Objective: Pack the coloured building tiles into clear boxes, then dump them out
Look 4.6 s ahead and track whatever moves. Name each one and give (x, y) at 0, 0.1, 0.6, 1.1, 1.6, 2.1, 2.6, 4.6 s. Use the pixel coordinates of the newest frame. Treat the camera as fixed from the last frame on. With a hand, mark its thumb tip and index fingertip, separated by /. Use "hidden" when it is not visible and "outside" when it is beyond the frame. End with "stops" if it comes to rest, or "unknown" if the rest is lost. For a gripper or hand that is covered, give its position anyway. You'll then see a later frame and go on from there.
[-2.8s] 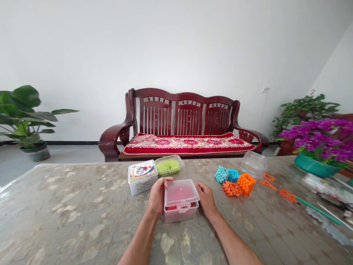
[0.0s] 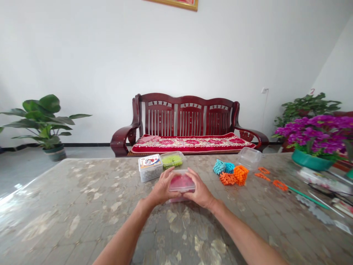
clear box of pink tiles: (181, 186) (182, 185) (190, 177) (198, 163) (201, 159) stops
clear box of green tiles: (172, 160) (172, 160) (172, 160) (172, 160) (172, 160) (171, 160) (170, 160) (179, 162)
left hand: (182, 195)/(181, 176) (181, 195)/(179, 175) (187, 184)/(185, 168) (196, 168)/(193, 157) (200, 163)/(196, 152) (186, 162)/(187, 153) (181, 160)/(182, 158) (160, 172)/(164, 170)
right hand: (184, 194)/(184, 173) (187, 194)/(188, 173) (202, 184)/(201, 176) (203, 184)/(200, 181) (200, 188)/(195, 183) stops

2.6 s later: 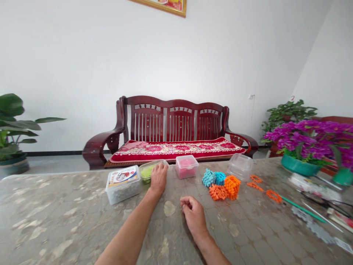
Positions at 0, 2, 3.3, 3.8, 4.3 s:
clear box of green tiles: (152, 172) (163, 174) stops
clear plastic tub: (242, 166) (242, 166) (243, 166) (229, 160) (177, 212)
clear plastic lid: (242, 161) (242, 161) (243, 162) (232, 157) (177, 206)
left hand: (165, 171)/(167, 169) (134, 191)/(141, 186) (165, 203)/(169, 202) (168, 200)/(170, 197) (160, 201)/(161, 189)
right hand: (185, 205)/(180, 201) (187, 206)/(183, 201) (248, 171)/(249, 171) (237, 177)/(237, 177) (192, 216)/(186, 205)

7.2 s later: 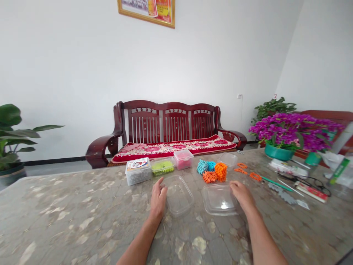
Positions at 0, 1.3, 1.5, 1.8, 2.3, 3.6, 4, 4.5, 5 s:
clear plastic tub: (178, 196) (185, 200) (186, 200) (186, 201) (183, 198) stops
clear plastic lid: (220, 199) (228, 197) stops
orange arch frame tile: hidden hidden hidden hidden hidden (198, 174) (175, 202) (181, 201) (181, 201)
left hand: (164, 188)/(163, 179) (166, 186)/(170, 187) (168, 186)/(169, 190) (174, 188)/(177, 181) (169, 186)/(170, 181) (167, 179)/(174, 181) (168, 180)/(175, 182) (174, 186)/(175, 183) (172, 185)/(173, 182)
right hand: (231, 183)/(229, 184) (198, 191)/(196, 183) (200, 186)/(198, 183) (198, 185)/(196, 185) (214, 179)/(212, 174) (201, 181)/(198, 178) (182, 201)/(176, 201) (204, 176)/(201, 175) (213, 180)/(214, 175)

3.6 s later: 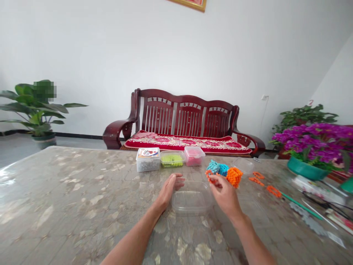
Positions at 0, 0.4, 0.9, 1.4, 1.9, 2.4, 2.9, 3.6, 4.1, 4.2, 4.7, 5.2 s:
clear plastic tub: (191, 197) (190, 198) (192, 197) (191, 196) (191, 196) (191, 196) (191, 196) (190, 196) (192, 196) (192, 196) (183, 193) (184, 191)
orange arch frame tile: (210, 175) (182, 200) (189, 200) stops
orange triangle tile: hidden hidden hidden hidden (223, 179) (207, 182) stops
orange square grid tile: hidden hidden hidden hidden hidden hidden (218, 180) (199, 185) (199, 201) (198, 200) (191, 196) (191, 196)
left hand: (177, 174)/(182, 176) (178, 175)/(183, 178) (182, 182)/(184, 179) (181, 181)/(181, 178) (181, 181)/(182, 179) (182, 181)/(182, 180) (182, 180)/(183, 178) (183, 208)/(184, 173) (184, 216)/(186, 176) (184, 216)/(186, 176) (174, 205)/(174, 175) (179, 202)/(176, 174)
right hand: (212, 183)/(209, 179) (190, 200)/(184, 199) (216, 179)/(213, 176) (224, 184)/(225, 178) (227, 182)/(224, 179) (212, 186)/(209, 185) (219, 183)/(221, 181) (203, 189)/(201, 180) (205, 198)/(197, 192) (204, 199)/(196, 195) (219, 181)/(220, 175) (219, 185)/(222, 180)

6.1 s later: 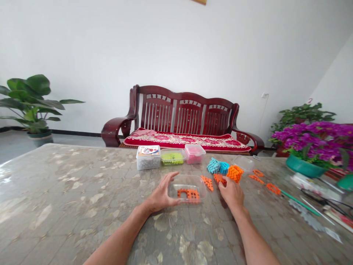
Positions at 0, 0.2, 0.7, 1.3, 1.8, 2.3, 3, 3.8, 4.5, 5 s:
solid orange tile: (220, 179) (214, 173) (183, 189) (177, 191) (177, 191) (177, 191) (177, 191) hidden hidden hidden
bunch of orange tiles: hidden hidden hidden hidden (235, 171) (235, 171) (197, 184) (185, 186) (181, 189) (184, 192)
right hand: (221, 182)/(222, 178) (216, 178)/(217, 173) (192, 193)/(186, 185) (200, 183)/(196, 179) (234, 173)/(244, 167) (234, 172)/(239, 168) (199, 190)/(197, 178) (190, 194)/(185, 178) (190, 191)/(183, 179) (195, 188)/(189, 184)

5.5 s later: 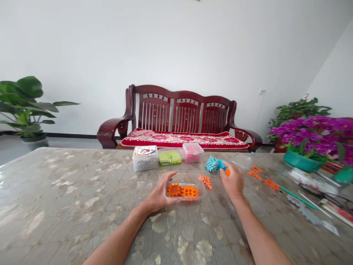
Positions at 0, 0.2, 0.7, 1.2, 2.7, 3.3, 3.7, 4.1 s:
bunch of orange tiles: (228, 172) (232, 173) (233, 171) (194, 177) (183, 190) stops
small stack of orange tiles: hidden hidden hidden (231, 174) (231, 174) (231, 173) (229, 169) (200, 177)
right hand: (222, 169)/(221, 163) (231, 172)/(238, 166) (231, 171)/(236, 167) (195, 184)/(194, 171) (209, 176)/(205, 174) (230, 175)/(235, 170) (227, 170)/(230, 166) (202, 182)/(201, 172)

